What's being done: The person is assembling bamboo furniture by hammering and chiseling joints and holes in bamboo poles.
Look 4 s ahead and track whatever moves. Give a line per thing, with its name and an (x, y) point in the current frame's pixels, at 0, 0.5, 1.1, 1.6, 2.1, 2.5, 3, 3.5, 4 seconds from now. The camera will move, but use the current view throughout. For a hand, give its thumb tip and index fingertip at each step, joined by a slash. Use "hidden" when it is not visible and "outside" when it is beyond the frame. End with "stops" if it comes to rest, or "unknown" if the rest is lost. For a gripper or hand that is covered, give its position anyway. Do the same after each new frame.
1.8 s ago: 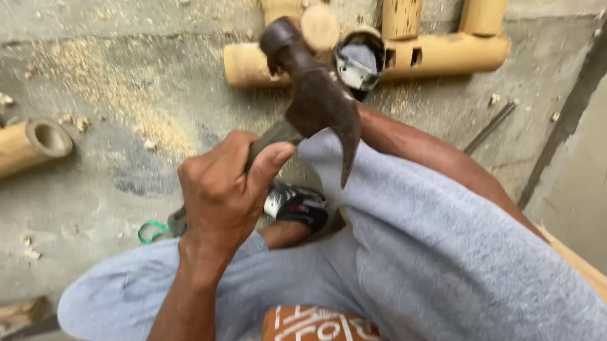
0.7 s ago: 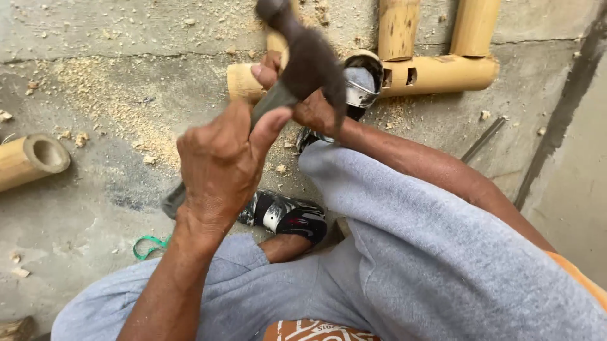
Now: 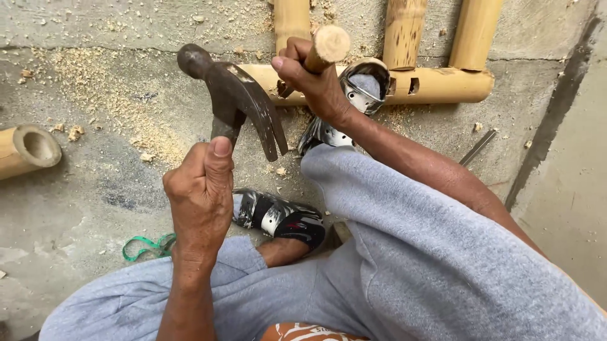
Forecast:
claw hammer: (226, 128) (245, 131) (278, 146) (220, 154) (228, 148) (241, 107) (251, 86) (220, 126) (233, 134)
wooden-handled chisel: (313, 63) (308, 78) (326, 63) (348, 48) (298, 55) (295, 51) (292, 45) (288, 38) (317, 53)
left hand: (221, 143)/(228, 175) (243, 151)/(243, 174) (286, 158)/(256, 180) (214, 170)/(221, 194) (224, 163)/(231, 190) (241, 131)/(242, 152) (254, 102)/(234, 139) (217, 142)/(234, 171) (230, 149)/(244, 176)
right hand: (278, 61)/(298, 74) (270, 78)/(282, 90) (266, 127)/(283, 125) (275, 68)/(284, 74) (260, 59)/(284, 76) (240, 81)/(235, 70) (240, 77)/(254, 76) outside/(298, 31) (282, 49)/(299, 73)

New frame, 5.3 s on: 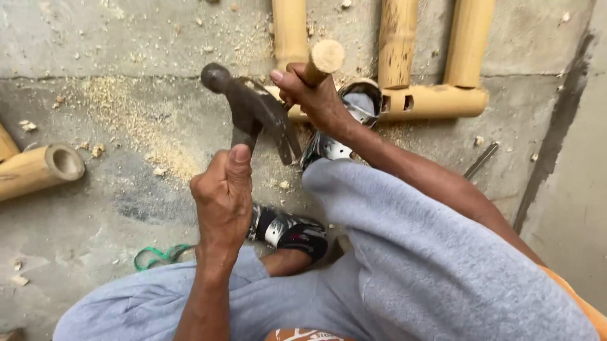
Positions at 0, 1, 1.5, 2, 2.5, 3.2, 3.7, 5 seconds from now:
claw hammer: (244, 137) (262, 132) (262, 191) (244, 161) (274, 123) (254, 171) (223, 138) (271, 91)
wooden-handled chisel: (313, 74) (301, 74) (318, 108) (300, 87) (309, 76) (324, 58) (286, 59) hidden
left hand: (241, 150)/(243, 181) (262, 148)/(257, 172) (264, 208)/(259, 203) (243, 175)/(244, 195) (276, 136)/(259, 165) (275, 178)/(256, 180) (220, 154)/(238, 172) (271, 101)/(252, 135)
right hand: (277, 75)/(289, 96) (270, 99)/(265, 76) (272, 108)/(276, 121) (266, 90)/(287, 109) (265, 100)/(280, 111) (285, 63)/(290, 70) (258, 63)/(280, 77) (265, 96)/(274, 92)

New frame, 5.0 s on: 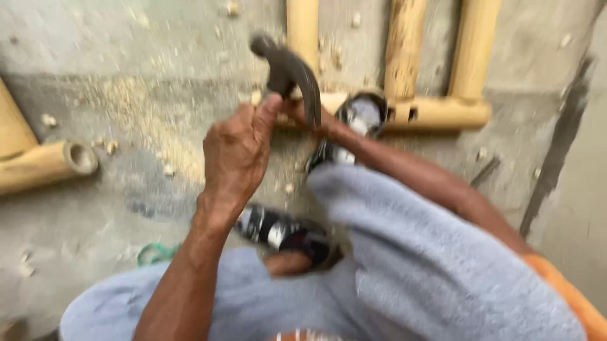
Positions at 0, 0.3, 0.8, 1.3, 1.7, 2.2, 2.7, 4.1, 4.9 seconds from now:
claw hammer: (274, 93) (224, 157) (229, 225) (260, 224) (266, 226) (278, 208) (267, 254) (239, 211) (242, 207)
wooden-handled chisel: hidden (314, 68) (280, 177) (289, 172) (291, 169) (292, 166) (286, 161) (302, 91) (304, 93)
left hand: (274, 102)/(255, 135) (222, 169)/(240, 184) (240, 221)/(247, 221) (274, 224)/(277, 220) (284, 229)/(265, 233) (290, 220)/(270, 223) (281, 264)/(267, 230) (240, 227)/(249, 230) (245, 221)/(252, 224)
right hand: (269, 101)/(277, 98) (332, 21)/(333, 61) (265, 200)/(284, 179) (271, 190)/(290, 177) (272, 182)/(290, 175) (280, 181)/(284, 171) (267, 161)/(287, 153) (275, 86)/(293, 99) (275, 89)/(297, 102)

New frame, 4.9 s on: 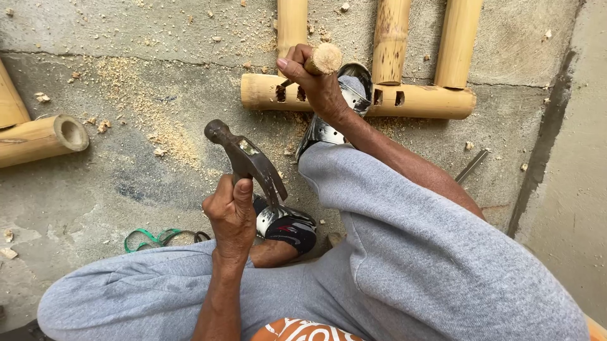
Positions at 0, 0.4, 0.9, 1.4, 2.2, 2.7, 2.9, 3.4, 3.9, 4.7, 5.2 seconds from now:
claw hammer: (242, 172) (282, 99) (261, 101) (251, 105) (266, 96) (284, 86) (292, 96) (259, 102) (281, 108) (211, 210) (216, 293)
wooden-handled chisel: (308, 68) (317, 62) (326, 54) (315, 59) (325, 57) (322, 58) (321, 59) (318, 60) (308, 58) (291, 53) (352, 89)
left hand: (245, 183)/(250, 194) (300, 110)/(279, 123) (273, 112)/(253, 135) (252, 117)/(243, 142) (279, 105)/(258, 131) (306, 95)/(272, 117) (315, 106)/(275, 126) (272, 109)/(252, 135) (301, 121)/(265, 136) (230, 194)/(234, 208) (240, 285)/(244, 289)
right hand: (281, 62)/(301, 77) (278, 69)/(289, 74) (298, 47)/(298, 58) (283, 51)/(299, 68) (297, 65)/(291, 61) (282, 64)/(291, 80) (290, 57)/(297, 74) (308, 61)/(286, 54) (269, 70)/(275, 60) (269, 55)/(279, 65) (332, 80)/(334, 89)

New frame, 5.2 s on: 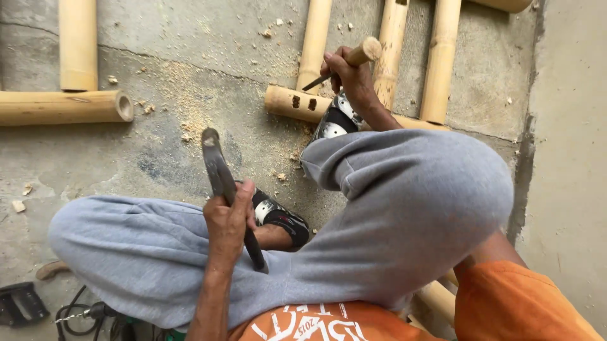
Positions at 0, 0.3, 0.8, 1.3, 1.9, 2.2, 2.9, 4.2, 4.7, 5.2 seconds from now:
claw hammer: (228, 194) (244, 211) (253, 219) (279, 160) (284, 159) (285, 159) (292, 135) (290, 155) stops
wooden-handled chisel: (343, 64) (353, 80) (352, 85) (333, 99) (316, 101) (315, 101) (314, 100) (330, 97) (331, 98) (327, 99)
left hand: (249, 186)/(250, 202) (265, 204)/(263, 219) (274, 213)/(272, 227) (290, 163)/(272, 165) (298, 164)/(272, 169) (299, 166)/(274, 171) (307, 139)/(282, 151) (298, 157)/(281, 176) (300, 155)/(282, 175) (301, 153)/(284, 172)
right hand: (330, 55)/(331, 66) (335, 73)/(339, 84) (337, 75)/(340, 86) (314, 106)/(320, 106) (300, 110)/(303, 102) (297, 109)/(301, 103) (296, 103)/(298, 101) (312, 103)/(318, 97) (311, 102)/(319, 97) (309, 101)/(313, 98)

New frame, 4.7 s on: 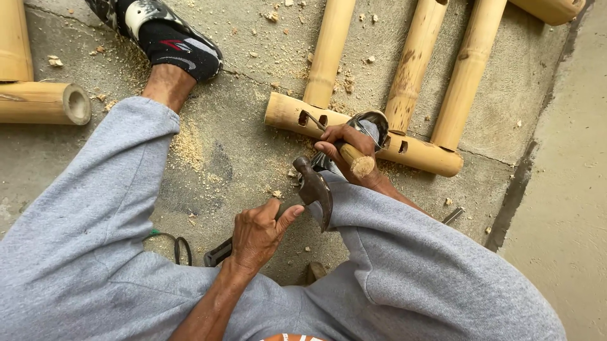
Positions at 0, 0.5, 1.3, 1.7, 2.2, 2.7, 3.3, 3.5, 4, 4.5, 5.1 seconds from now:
claw hammer: (287, 207) (289, 204) (334, 204) (292, 208) (279, 209) (282, 207) (299, 217) (296, 192) (287, 204) (295, 206) (295, 171)
wooden-handled chisel: (341, 146) (336, 147) (330, 136) (311, 145) (320, 165) (322, 164) (322, 157) (311, 134) (327, 155) (335, 147) (314, 145)
left hand: (298, 212)/(275, 227) (300, 211)/(277, 225) (351, 223)/(318, 211) (303, 213)/(286, 229) (286, 213)/(271, 232) (289, 212)/(276, 230) (308, 228)/(292, 228) (313, 200)/(287, 208) (299, 209)/(276, 217) (306, 215)/(284, 225) (308, 175)/(291, 189)
right hand: (318, 146)/(327, 141) (315, 145)/(320, 142) (304, 129)/(311, 128) (298, 183)/(299, 168) (305, 173)/(309, 162) (311, 178)/(306, 164) (304, 168)/(307, 154) (304, 154)/(308, 150) (307, 172)/(313, 155) (312, 147)/(316, 142) (296, 141)/(295, 136)

